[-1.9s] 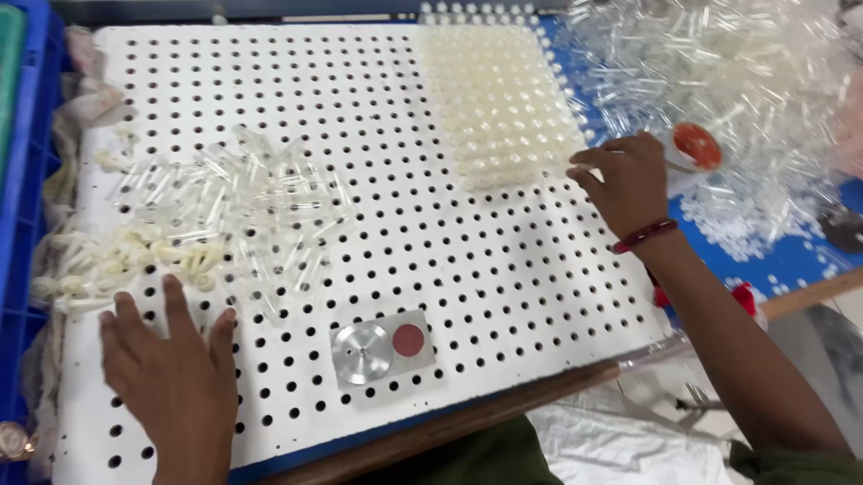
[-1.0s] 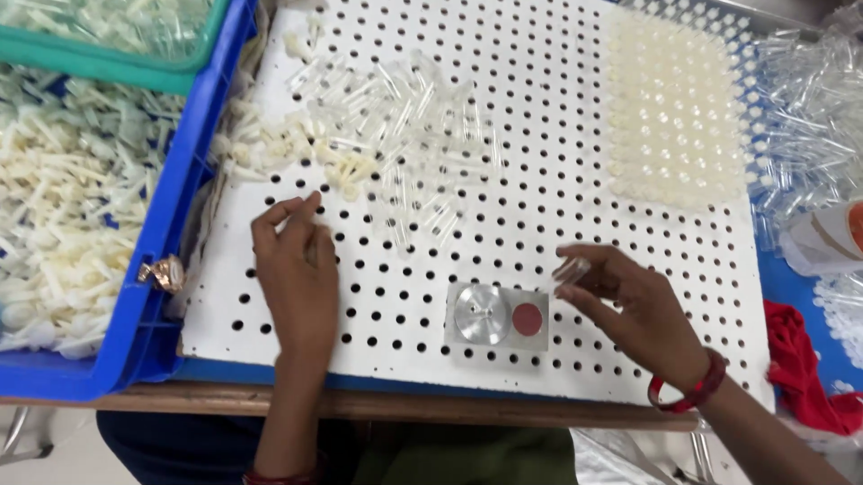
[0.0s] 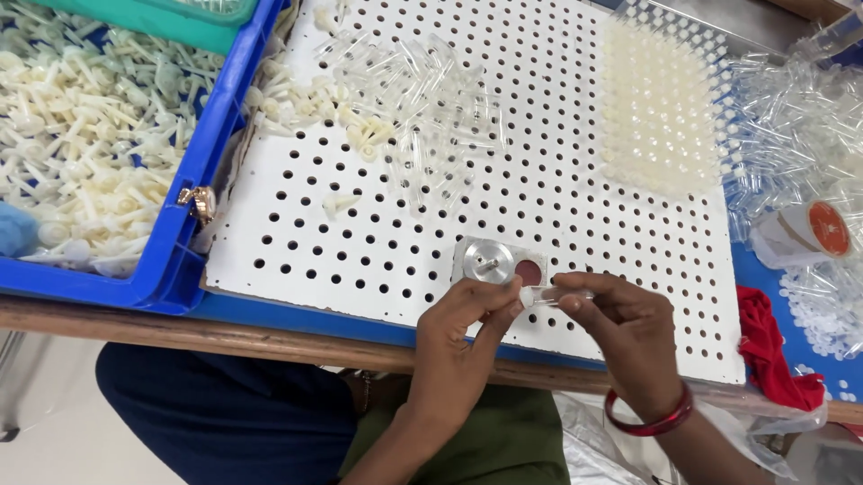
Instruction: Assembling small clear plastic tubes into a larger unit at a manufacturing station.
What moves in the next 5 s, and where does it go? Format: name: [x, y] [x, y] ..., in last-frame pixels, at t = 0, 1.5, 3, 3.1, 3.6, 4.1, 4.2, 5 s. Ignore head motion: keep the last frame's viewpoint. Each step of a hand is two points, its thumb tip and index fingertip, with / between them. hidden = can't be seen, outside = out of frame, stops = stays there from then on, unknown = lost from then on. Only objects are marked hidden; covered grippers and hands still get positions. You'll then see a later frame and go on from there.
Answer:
clear plastic tube: [564, 295] [633, 274] [627, 302] [636, 297] [770, 209] hidden hidden hidden
white plastic spike cap: [526, 295] [605, 258] [601, 285] [610, 283] [740, 200] hidden hidden hidden
clear plastic tube: hidden hidden [590, 137] hidden hidden hidden hidden [541, 276]
white plastic spike cap: [338, 206] [338, 206] [338, 206] [338, 206] [333, 225] [378, 226] [384, 222] [439, 307]
left hand: [517, 309]/[521, 281] [571, 134]/[562, 75] unknown
right hand: [560, 306]/[557, 283] [633, 282]/[630, 264] [627, 303]/[630, 291] [637, 305]/[641, 291] [763, 204]/[770, 199] [599, 148]/[610, 141] [590, 149]/[597, 139] [547, 295]/[538, 258]

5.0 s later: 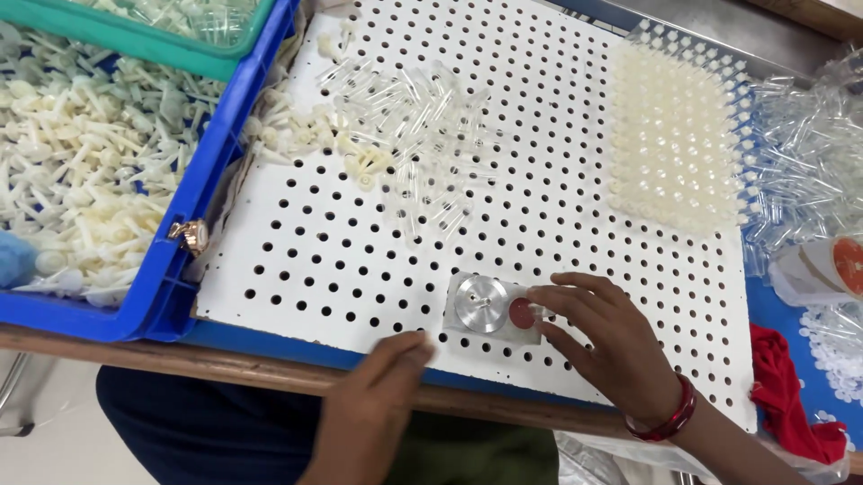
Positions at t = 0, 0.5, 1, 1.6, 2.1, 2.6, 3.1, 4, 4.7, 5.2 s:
clear plastic tube: [535, 314] [529, 348] [614, 323] hidden hidden hidden hidden hidden hidden hidden
white plastic spike cap: [430, 344] [501, 351] [576, 330] hidden hidden hidden hidden hidden hidden hidden
clear plastic tube: hidden hidden hidden hidden [569, 241] [542, 323] [541, 371] hidden hidden hidden
white plastic spike cap: hidden hidden hidden hidden [369, 288] [420, 334] [512, 371] hidden hidden hidden
clear plastic tube: hidden hidden hidden hidden hidden hidden hidden [484, 180] [571, 305] [540, 313]
left hand: [408, 371]/[422, 345] [488, 361]/[495, 335] [492, 341]/[498, 314] [394, 209]/[389, 187] [365, 310]/[359, 286] [392, 367]/[407, 339] [501, 377]/[510, 350] [365, 212]/[372, 180] [357, 208]/[363, 189] [379, 363]/[398, 337]
right hand: [541, 333]/[532, 296] [545, 358]/[546, 330] [619, 328]/[613, 303] [670, 219]/[673, 205] [557, 248]/[565, 212] [546, 346]/[540, 309] [553, 379]/[556, 355] [509, 198]/[510, 184] [583, 315]/[582, 289] [548, 329]/[537, 294]

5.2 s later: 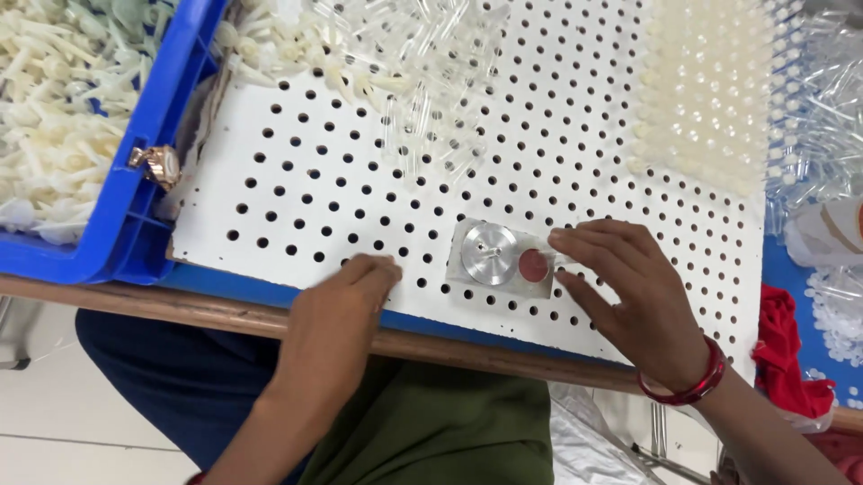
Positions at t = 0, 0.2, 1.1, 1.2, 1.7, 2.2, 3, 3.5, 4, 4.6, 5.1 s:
clear plastic tube: [556, 260] [549, 257] [567, 303] [566, 306] [575, 283] [684, 179] hidden hidden hidden hidden hidden
white plastic spike cap: hidden [451, 285] [534, 298] [538, 302] [536, 291] [656, 175] hidden hidden hidden hidden hidden
clear plastic tube: hidden hidden hidden hidden hidden hidden [538, 225] [560, 264] [557, 263] [551, 319] [719, 192]
white plastic spike cap: hidden hidden hidden hidden hidden hidden hidden hidden [366, 106] [523, 318] [690, 187]
left hand: [374, 302]/[396, 276] [438, 304]/[445, 293] [521, 310]/[533, 289] [523, 309]/[535, 289] [513, 299]/[532, 280] [389, 244]/[385, 214] [357, 93]/[339, 80] [340, 98]/[331, 77] [356, 140]/[363, 128] [510, 329]/[520, 315] [381, 213]/[379, 191]
right hand: [561, 278]/[556, 239] [553, 281]/[549, 244] [573, 317]/[577, 294] [578, 319]/[584, 294] [595, 284]/[592, 260] [670, 178]/[686, 173] [543, 238]/[548, 216] [568, 277]/[564, 243] [564, 289]/[561, 248] [562, 330]/[566, 306] [710, 193]/[727, 187]

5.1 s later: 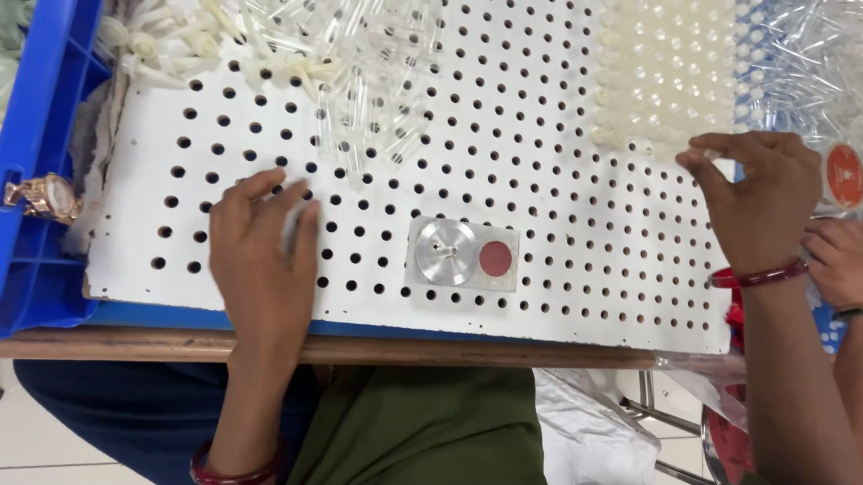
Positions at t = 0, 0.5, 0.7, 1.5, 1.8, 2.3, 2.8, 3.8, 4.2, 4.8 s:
clear plastic tube: [694, 155] [705, 157] [697, 213] [723, 156] hidden hidden hidden hidden hidden hidden
white plastic spike cap: [663, 151] [669, 152] [647, 203] [685, 146] hidden hidden hidden hidden hidden hidden
clear plastic tube: hidden hidden hidden hidden hidden hidden hidden [516, 238] [550, 250] [530, 263]
white plastic spike cap: hidden hidden hidden hidden hidden hidden hidden [407, 286] [464, 282] [489, 277]
left hand: [316, 209]/[310, 184] [320, 206]/[314, 188] [323, 205]/[318, 187] [323, 207]/[320, 189] [322, 207]/[320, 190] [313, 209]/[306, 191] [300, 193]/[295, 166] [414, 299]/[394, 285] [454, 298]/[453, 270] [453, 312]/[465, 288]
right hand: [685, 158]/[703, 150] [681, 170]/[710, 141] [678, 223]/[749, 175] [708, 163]/[774, 113] [664, 156]/[715, 96] [584, 294]/[595, 257] [438, 158]/[416, 126] [527, 257]/[515, 218] [554, 266]/[551, 233] [542, 271]/[537, 244]

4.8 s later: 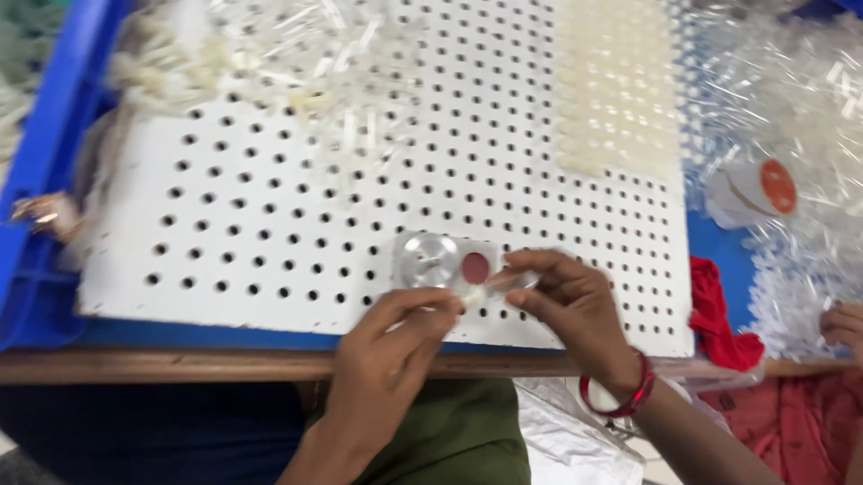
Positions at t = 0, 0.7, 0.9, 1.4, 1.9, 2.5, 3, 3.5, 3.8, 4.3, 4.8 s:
clear plastic tube: [510, 283] [634, 155] hidden hidden hidden hidden hidden hidden hidden hidden hidden
white plastic spike cap: [473, 298] [607, 159] hidden hidden hidden hidden hidden hidden hidden hidden hidden
clear plastic tube: hidden hidden hidden [375, 132] [524, 209] [539, 239] [518, 256] [495, 265] [485, 302] [477, 305] [679, 176]
white plastic spike cap: hidden hidden hidden hidden hidden hidden hidden [415, 315] [451, 305] [454, 308] [649, 176]
left hand: [440, 329]/[450, 305] [253, 444]/[249, 431] [38, 456]/[37, 444] unknown
right hand: [521, 289]/[515, 265] [624, 163]/[639, 153] [600, 146]/[613, 130] [396, 122]/[379, 107] [515, 223]/[521, 199] [531, 252]/[539, 228] [522, 266]/[526, 236] [507, 283]/[504, 250] [502, 306]/[495, 280] [492, 315]/[488, 289] [663, 179]/[675, 171]

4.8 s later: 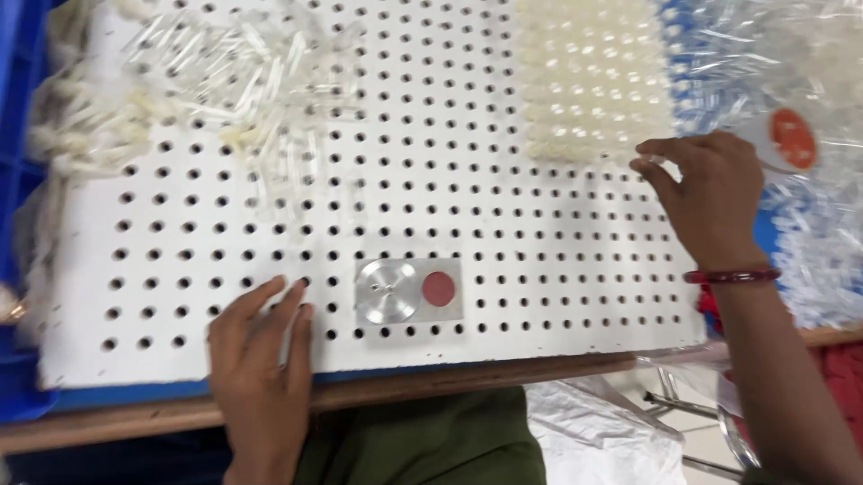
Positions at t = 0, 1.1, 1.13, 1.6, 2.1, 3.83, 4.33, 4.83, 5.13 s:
clear plastic tube: hidden [480, 272] [483, 273] [461, 291] [478, 318] hidden hidden hidden hidden
white plastic spike cap: hidden hidden hidden [378, 358] [432, 329] hidden hidden hidden hidden
clear plastic tube: hidden hidden hidden hidden hidden hidden hidden [506, 181] [518, 234]
left hand: [300, 316]/[290, 289] [142, 195]/[142, 174] [163, 218]/[166, 190] [365, 380]/[367, 365] [424, 344]/[431, 320] [249, 381]/[253, 358] [263, 332]/[245, 304] [191, 163]/[160, 125] [143, 171]/[128, 150]
right hand: [633, 167]/[645, 156] [493, 284]/[484, 258] [488, 288]/[479, 261] [472, 312]/[458, 280] [480, 332]/[477, 303] [335, 216]/[305, 190] unknown

